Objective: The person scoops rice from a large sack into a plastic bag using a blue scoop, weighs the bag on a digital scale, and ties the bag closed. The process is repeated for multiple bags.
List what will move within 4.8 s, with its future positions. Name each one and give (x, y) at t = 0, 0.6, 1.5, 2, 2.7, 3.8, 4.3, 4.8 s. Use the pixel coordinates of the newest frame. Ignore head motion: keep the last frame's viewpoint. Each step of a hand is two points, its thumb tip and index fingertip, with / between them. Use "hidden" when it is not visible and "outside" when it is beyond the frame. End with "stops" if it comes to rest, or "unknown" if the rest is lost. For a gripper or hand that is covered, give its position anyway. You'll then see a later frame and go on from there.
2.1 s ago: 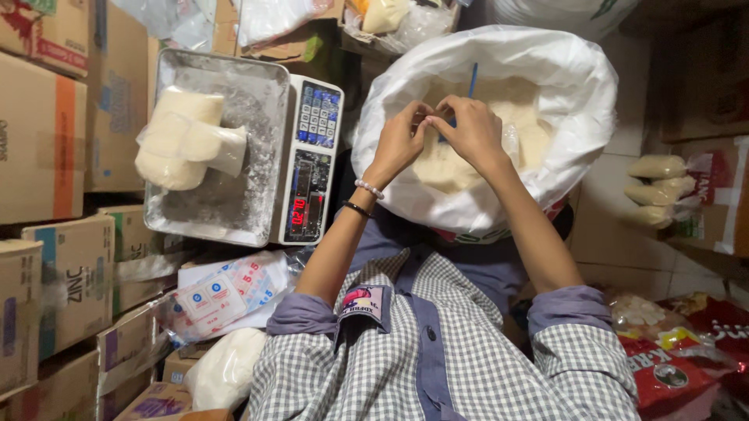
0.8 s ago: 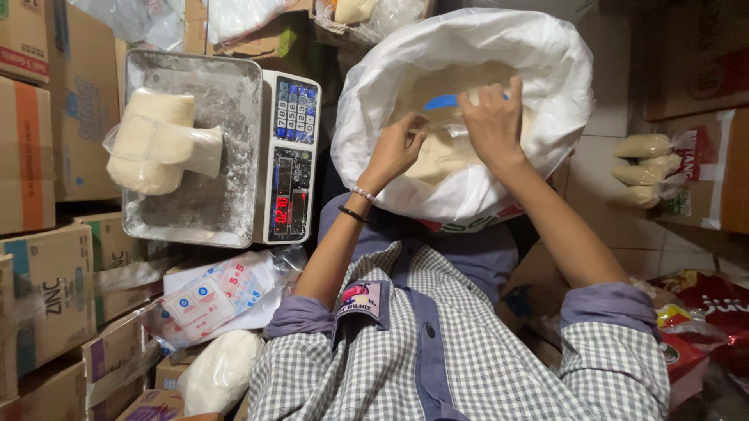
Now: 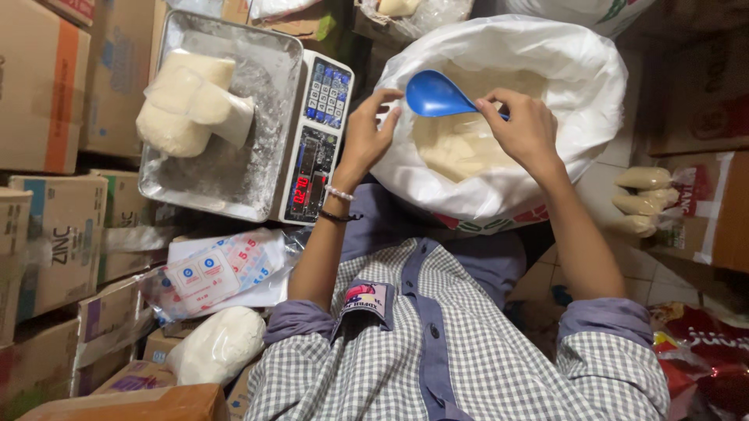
blue plastic scoop: (447, 98) (344, 85) (221, 61) (190, 89) (222, 79) (253, 66) (258, 59) (261, 61)
small clear bag of rice: (225, 113) (225, 113) (225, 113) (224, 127) (232, 112) stops
left hand: (399, 109)/(399, 95) (302, 96)/(298, 81) (224, 111)/(215, 100) (228, 108)/(228, 104) (253, 114)/(212, 96) (260, 118)/(209, 89) (249, 127)/(198, 92) (240, 131)/(201, 94)
right hand: (477, 103)/(483, 102) (387, 81)/(395, 79) (267, 66)/(279, 49) (222, 98)/(234, 79) (252, 77)/(260, 79) (285, 51)/(295, 47) (297, 43)/(309, 39) (302, 44)/(315, 39)

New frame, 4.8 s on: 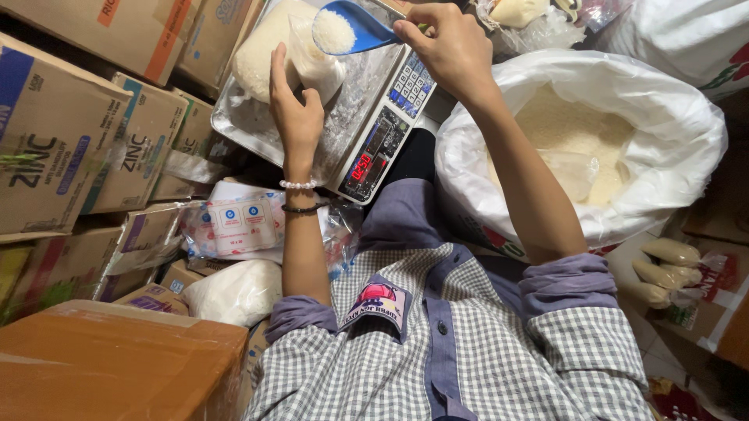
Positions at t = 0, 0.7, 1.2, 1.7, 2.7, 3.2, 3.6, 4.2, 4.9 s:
blue plastic scoop: (356, 30) (371, 43) (386, 57) (411, 68) (493, 101) (531, 125) (548, 137) (554, 123) hidden
left hand: (303, 92)/(278, 46) (301, 93)/(302, 48) (314, 94)/(325, 58) (329, 95)/(344, 62) (389, 98)/(417, 77) (441, 115)/(467, 99) (467, 134)/(493, 112) (472, 141)/(496, 116) (476, 143)/(494, 118)
right hand: (398, 25)/(408, 24) (412, 41)/(419, 37) (421, 56)/(428, 58) (440, 70)/(443, 75) (503, 109)/(503, 117) (540, 138)/(540, 144) (551, 146)/(555, 152) (549, 134)/(547, 134) (501, 118)/(502, 121)

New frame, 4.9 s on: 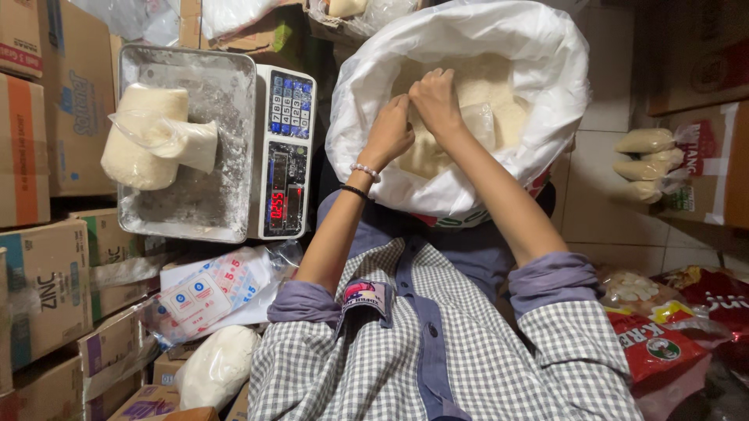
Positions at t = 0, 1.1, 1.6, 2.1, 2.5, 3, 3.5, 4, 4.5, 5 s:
small clear bag of rice: (187, 143) (187, 143) (187, 143) (187, 143) (187, 143) (199, 137) (201, 139) (211, 150) stops
left hand: (406, 122)/(412, 90) (377, 109)/(387, 82) (348, 114)/(353, 87) (308, 117)/(307, 90) (240, 121)/(230, 98) (180, 104)/(144, 111) (192, 115)/(184, 125) (226, 141)/(213, 147) (209, 144)/(201, 157) (227, 151)/(196, 134)
right hand: (421, 87)/(424, 89) (400, 103)/(396, 93) (365, 109)/(365, 97) (326, 119)/(327, 109) (265, 133)/(262, 120) (217, 99)/(221, 95) (205, 92)/(215, 92) (229, 112)/(226, 99) (238, 107)/(240, 101) (254, 97)/(253, 104)

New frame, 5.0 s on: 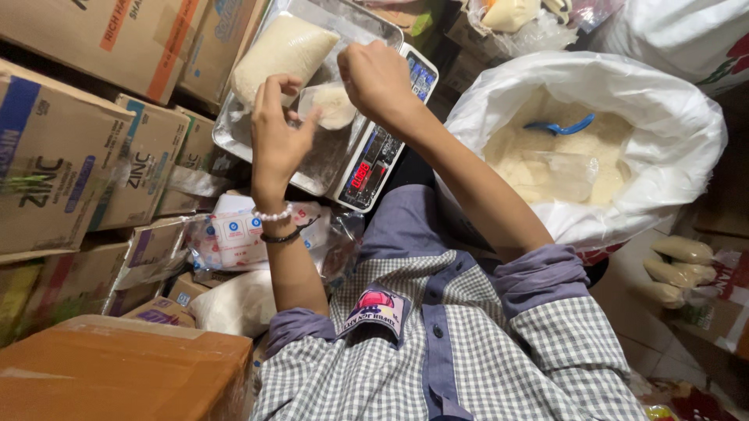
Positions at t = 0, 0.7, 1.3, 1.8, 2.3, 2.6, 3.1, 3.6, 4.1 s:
small clear bag of rice: (329, 106) (341, 113) (327, 115) (323, 111) (331, 116) (343, 116) (341, 120) (346, 116) (349, 137)
left hand: (316, 108)/(297, 81) (339, 103)/(341, 95) (355, 114)/(328, 79) (342, 90)/(338, 79) (346, 96)/(342, 93) (342, 98)/(343, 104) (341, 91)/(345, 106) (365, 108)/(352, 102) (356, 104)/(361, 84)
right hand: (355, 70)/(351, 76) (326, 133)/(314, 89) (337, 109)/(311, 88) (322, 121)/(319, 94) (330, 115)/(330, 111) (323, 129)/(325, 130) (327, 159)/(331, 162) (370, 66)/(370, 91) (356, 92)/(325, 72)

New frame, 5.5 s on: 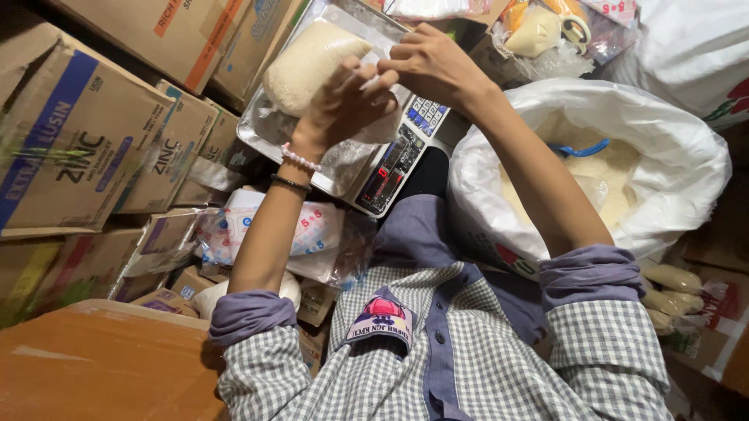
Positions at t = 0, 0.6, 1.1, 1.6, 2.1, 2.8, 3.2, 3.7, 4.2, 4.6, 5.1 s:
small clear bag of rice: (376, 124) (370, 114) (353, 97) (359, 105) (347, 125) (348, 126) (343, 130) (345, 125) (350, 128) stops
left hand: (376, 98)/(381, 96) (372, 92)/(367, 93) (361, 98)/(353, 100) (363, 112)/(350, 125) (346, 127)/(333, 130) (340, 123)/(345, 112) (341, 112)/(337, 108) (341, 110)/(345, 103) (346, 121)/(351, 116) (345, 114)/(347, 111) (350, 115)/(352, 112)
right hand: (396, 76)/(391, 69) (375, 81)/(381, 83) (363, 101)/(364, 101) (360, 135)/(354, 127) (357, 128)/(355, 115) (347, 126)/(357, 99) (347, 114)/(346, 102) (351, 118)/(352, 115) (357, 123)/(351, 113) (359, 128)/(349, 118) (356, 122)/(362, 116)

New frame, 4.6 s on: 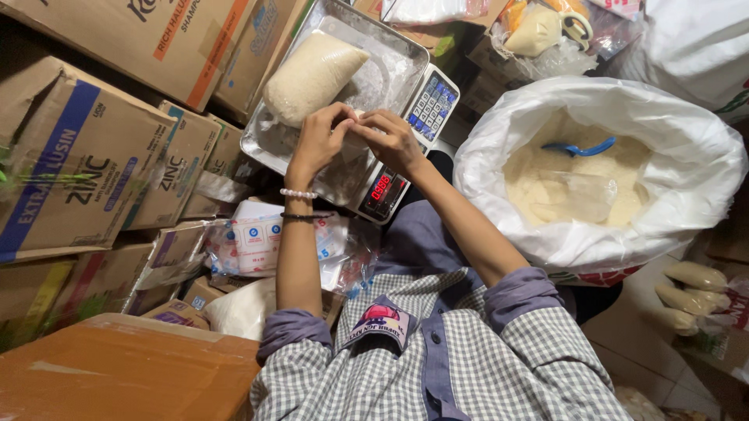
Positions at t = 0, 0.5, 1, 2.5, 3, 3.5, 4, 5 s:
small clear bag of rice: (353, 136) (358, 134) (356, 133) (367, 137) (367, 137) (386, 142) (411, 150) (481, 174)
left hand: (349, 120)/(351, 118) (353, 121)/(356, 118) (355, 122)/(359, 112) (359, 112)/(361, 111) (315, 110)/(330, 110) (341, 110)/(362, 104) (372, 107)/(397, 102) (459, 128)/(484, 130)
right hand: (363, 133)/(352, 124) (360, 127)/(365, 121) (360, 122)/(366, 119) (356, 116)/(361, 113) (411, 117)/(389, 117) (429, 140)/(396, 133) (456, 153)/(422, 138) (529, 196)/(489, 168)

